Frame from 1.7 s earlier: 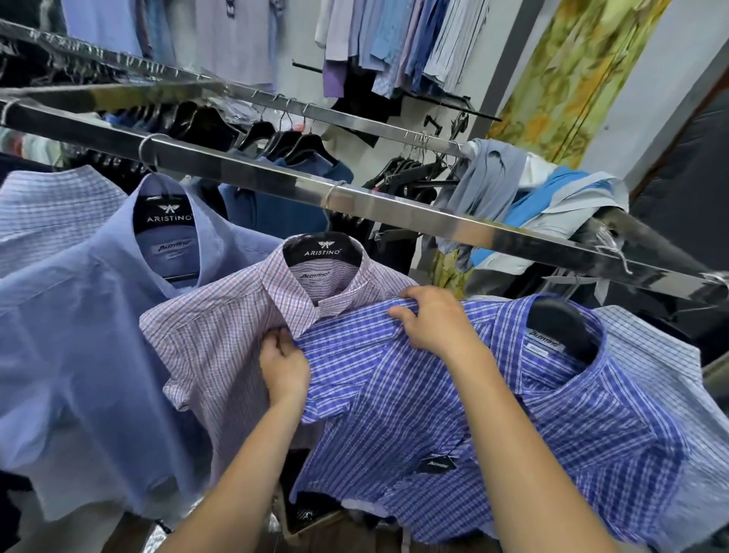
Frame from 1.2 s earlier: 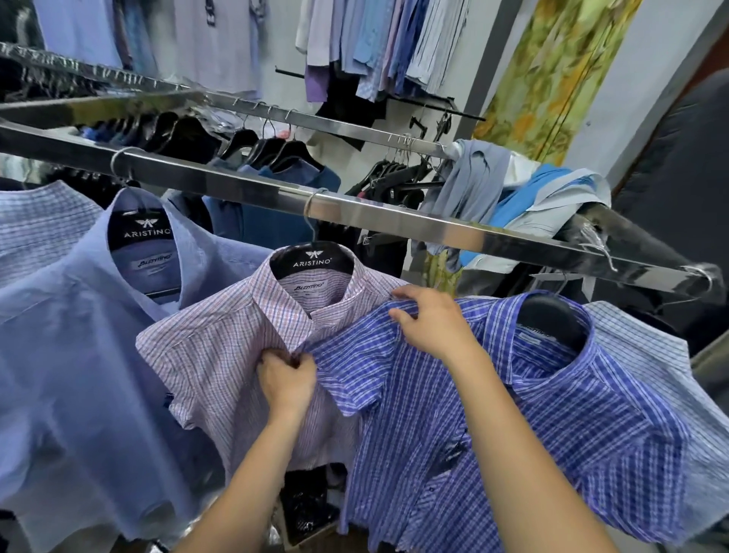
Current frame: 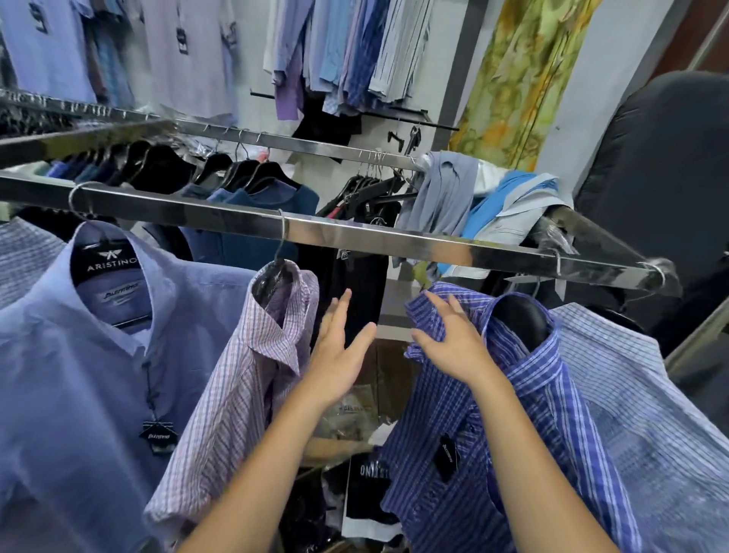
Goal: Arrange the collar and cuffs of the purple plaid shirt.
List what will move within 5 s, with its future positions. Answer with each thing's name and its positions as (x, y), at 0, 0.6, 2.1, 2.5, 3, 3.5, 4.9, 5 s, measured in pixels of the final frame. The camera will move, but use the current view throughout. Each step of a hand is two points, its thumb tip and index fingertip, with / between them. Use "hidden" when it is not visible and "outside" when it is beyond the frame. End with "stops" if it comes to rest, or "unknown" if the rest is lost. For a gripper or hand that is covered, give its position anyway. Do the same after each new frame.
purple plaid shirt: (245, 399) (273, 414) (281, 412) (283, 416) (288, 418) (282, 417) (277, 400) (275, 401)
left hand: (375, 323)/(353, 288) (291, 356)/(285, 338) (262, 341)/(233, 338) (266, 354)/(276, 327) (264, 349)/(262, 345) (272, 342)/(246, 345) (251, 259)/(253, 266) (242, 266)/(239, 274)
right hand: (413, 330)/(426, 290) (339, 310)/(343, 295) (317, 342)/(313, 333) (318, 344)/(328, 338) (306, 360)/(309, 314) (295, 338)/(315, 341) (312, 262)/(320, 268) (315, 264)/(324, 275)

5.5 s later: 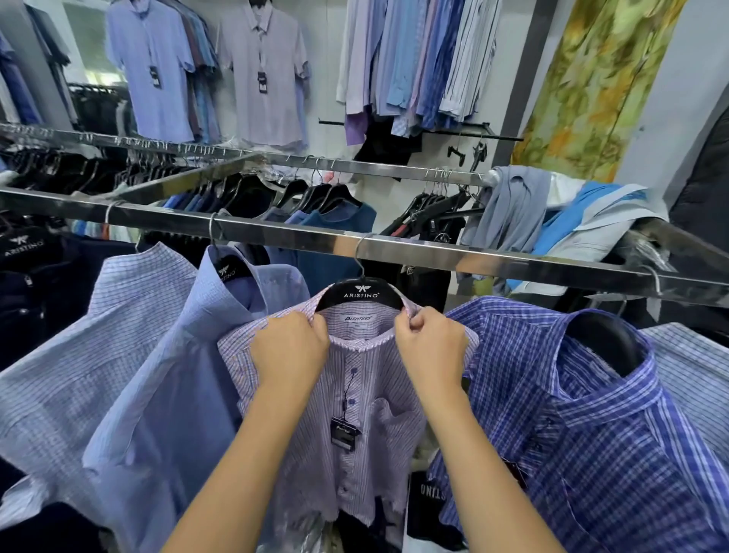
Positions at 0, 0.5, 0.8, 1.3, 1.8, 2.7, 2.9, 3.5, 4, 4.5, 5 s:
purple plaid shirt: (351, 405) (352, 404) (347, 402) (342, 397) (345, 401) (368, 411) (386, 416) (397, 423) (388, 430) (402, 428) (400, 425)
left hand: (308, 313)/(299, 331) (347, 349)/(360, 374) (348, 352)/(360, 371) (338, 360)/(341, 383) (340, 367)/(338, 386) (387, 367)/(396, 416) (442, 388)/(459, 409) (504, 474)/(489, 456) (492, 455)/(492, 463) (508, 483)/(514, 489) (511, 505)/(518, 508)
right hand: (404, 314)/(411, 339) (367, 350)/(378, 376) (364, 353)/(359, 373) (469, 415)/(471, 409) (433, 426)/(442, 398) (454, 454)/(462, 452) (483, 462)/(498, 455) (523, 502)/(533, 478) (500, 497)/(525, 506) (524, 451)/(496, 448) (521, 455)/(503, 458)

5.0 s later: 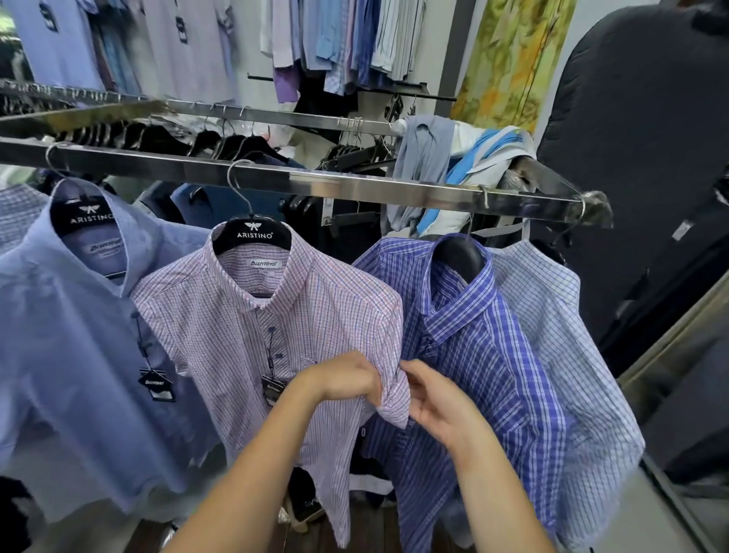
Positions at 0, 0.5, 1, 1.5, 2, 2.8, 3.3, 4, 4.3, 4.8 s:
blue plaid shirt: (467, 382) (467, 382) (467, 382) (467, 382) (467, 382) (467, 382) (467, 382) (467, 382) (467, 382) (465, 360)
purple plaid shirt: (285, 348) (285, 347) (292, 350) (285, 355) (279, 351) (288, 354) (293, 352) (278, 346) (278, 335) (263, 323)
left hand: (378, 403)/(382, 403) (393, 334)/(397, 337) (394, 279)/(385, 281) (398, 292)/(393, 300) (407, 309)/(398, 312) (410, 378)/(379, 394) (397, 411)/(392, 406) (403, 314)/(405, 307) (372, 266)/(372, 256) (354, 234)/(340, 231)
right hand: (395, 365)/(383, 371) (402, 386)/(393, 364) (471, 357)/(450, 344) (451, 367)/(463, 375) (406, 332)/(418, 359) (444, 398)/(451, 400) (453, 396)/(462, 383) (405, 323)/(401, 313) (389, 277)/(410, 252) (401, 273)/(422, 246)

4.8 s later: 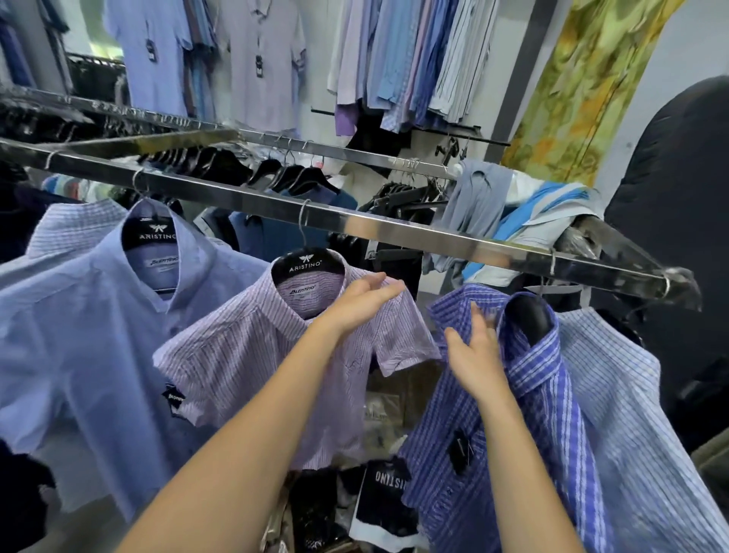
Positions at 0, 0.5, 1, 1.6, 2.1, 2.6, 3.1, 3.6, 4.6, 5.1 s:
blue plaid shirt: (507, 428) (453, 415) (453, 415) (453, 415) (453, 415) (453, 415) (453, 415) (453, 415) (453, 415) hidden
purple plaid shirt: (302, 359) (271, 382) (271, 382) (281, 367) (273, 368) (235, 377) (238, 388) (218, 396) (237, 388) (240, 378)
left hand: (404, 280)/(388, 272) (359, 306)/(348, 283) (202, 341)/(205, 331) (150, 345)/(148, 305) (152, 379)/(169, 358) (160, 391)/(167, 415) (177, 421)/(184, 416) (128, 437)/(103, 444) outside outside
right hand: (447, 324)/(472, 298) (388, 325)/(398, 304) (261, 374)/(257, 380) (218, 380)/(207, 376) (157, 398)/(188, 390) (173, 412)/(194, 427) (169, 411)/(193, 422) (162, 404)/(183, 423) (85, 368)/(71, 326) (97, 334)/(114, 338)

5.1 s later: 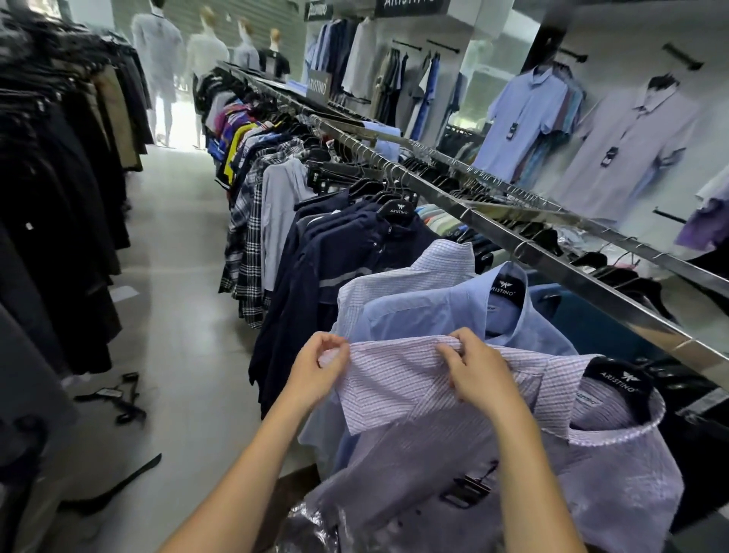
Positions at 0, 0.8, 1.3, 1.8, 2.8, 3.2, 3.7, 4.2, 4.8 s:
purple plaid shirt: (513, 450) (517, 460) (508, 457) (505, 450) (503, 458) (508, 458) (502, 460) (547, 476) (504, 494)
left hand: (347, 350)/(345, 346) (432, 367)/(423, 377) (363, 386)/(367, 389) (333, 352)/(354, 363) (348, 354)/(349, 361) (342, 359)/(337, 374) (344, 369)/(332, 376) (458, 429)/(457, 378) (503, 456)/(557, 437)
right hand: (440, 342)/(446, 351) (443, 358)/(450, 366) (442, 356)/(445, 364) (450, 345)/(462, 338) (356, 435)/(350, 429) (357, 445)/(355, 439) (357, 442)/(353, 452) (448, 438)/(447, 460) (540, 354)/(589, 357)

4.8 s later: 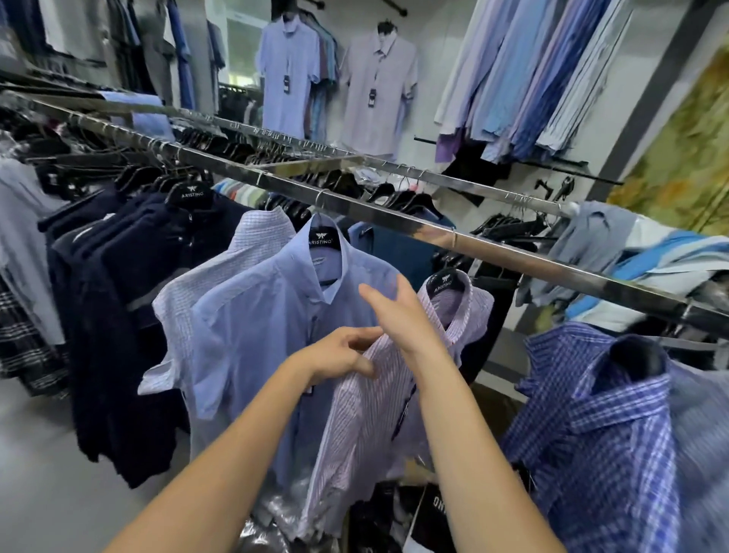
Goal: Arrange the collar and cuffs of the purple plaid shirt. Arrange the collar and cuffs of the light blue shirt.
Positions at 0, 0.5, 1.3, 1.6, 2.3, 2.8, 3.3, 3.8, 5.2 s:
purple plaid shirt: (387, 399) (447, 447) (528, 405) (528, 405) (528, 405) (528, 405) (528, 405) hidden hidden
light blue shirt: (285, 336) (285, 336) (285, 336) (285, 336) (284, 321) (308, 320) (309, 325) stops
left hand: (366, 376)/(396, 339) (408, 375)/(414, 334) (321, 325)/(329, 308) (296, 277)/(293, 273) (292, 226)/(290, 244) (289, 221)/(289, 229) (282, 236)/(284, 239) (280, 244)/(284, 247) (275, 245)/(292, 233)
right hand: (362, 284)/(397, 270) (444, 299)/(504, 293) (409, 312)/(413, 300) (358, 268)/(362, 266) (335, 221)/(331, 220) (329, 222)/(333, 230) (350, 240)/(352, 254) (353, 260)/(346, 265) (355, 250)/(346, 234)

